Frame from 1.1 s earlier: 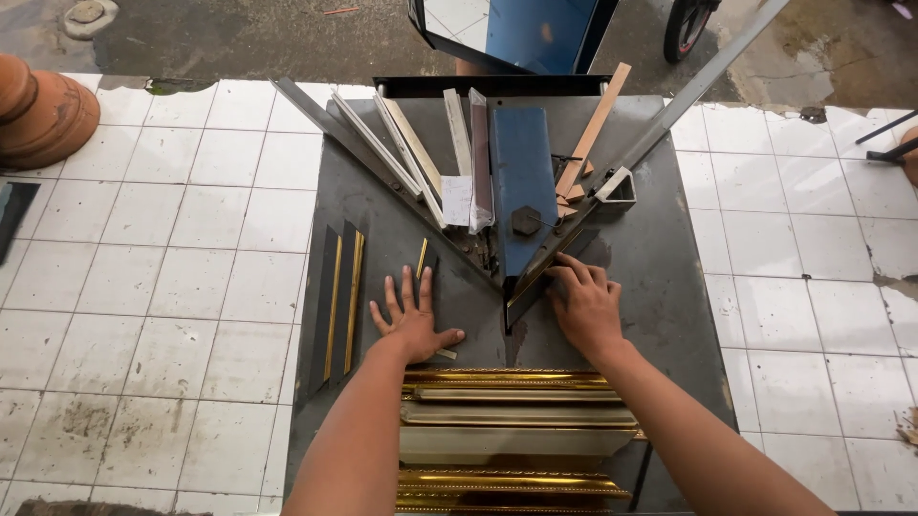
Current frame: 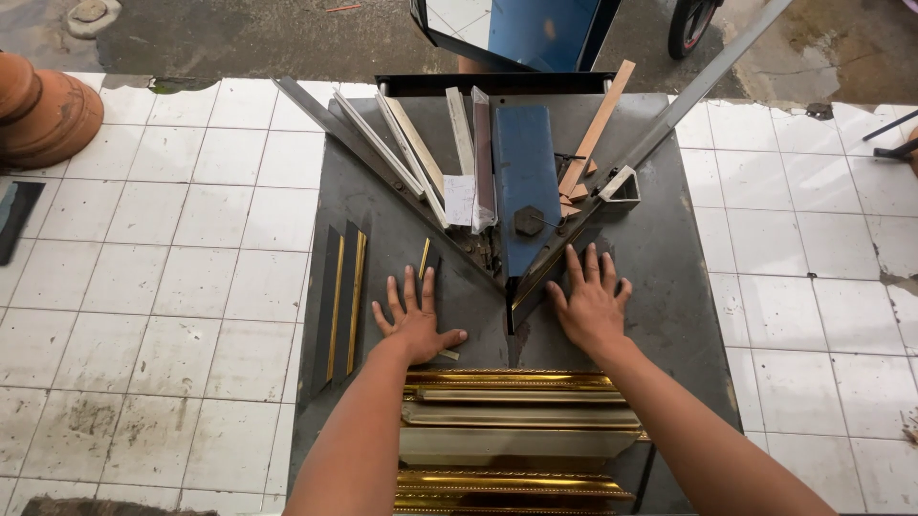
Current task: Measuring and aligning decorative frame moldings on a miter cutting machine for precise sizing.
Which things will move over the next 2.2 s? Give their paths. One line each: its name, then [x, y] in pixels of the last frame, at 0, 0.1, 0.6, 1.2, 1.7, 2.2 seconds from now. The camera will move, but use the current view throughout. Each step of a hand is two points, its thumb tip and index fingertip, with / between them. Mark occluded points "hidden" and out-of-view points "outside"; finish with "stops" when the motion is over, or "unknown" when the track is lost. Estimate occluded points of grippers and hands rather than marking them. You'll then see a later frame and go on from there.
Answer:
short black and gold frame molding: [554, 272] [553, 272] [553, 271] [553, 265] [552, 234] [553, 276]
left hand: [466, 334]/[429, 270] [467, 333]/[430, 270] [466, 334]/[430, 270] [468, 327]/[431, 264] [467, 295]/[430, 236] [464, 339]/[428, 275]
right hand: [550, 282]/[567, 249] [553, 277]/[570, 245] [549, 278]/[569, 246] [547, 273]/[569, 240] [543, 246]/[567, 213] [544, 293]/[548, 277]

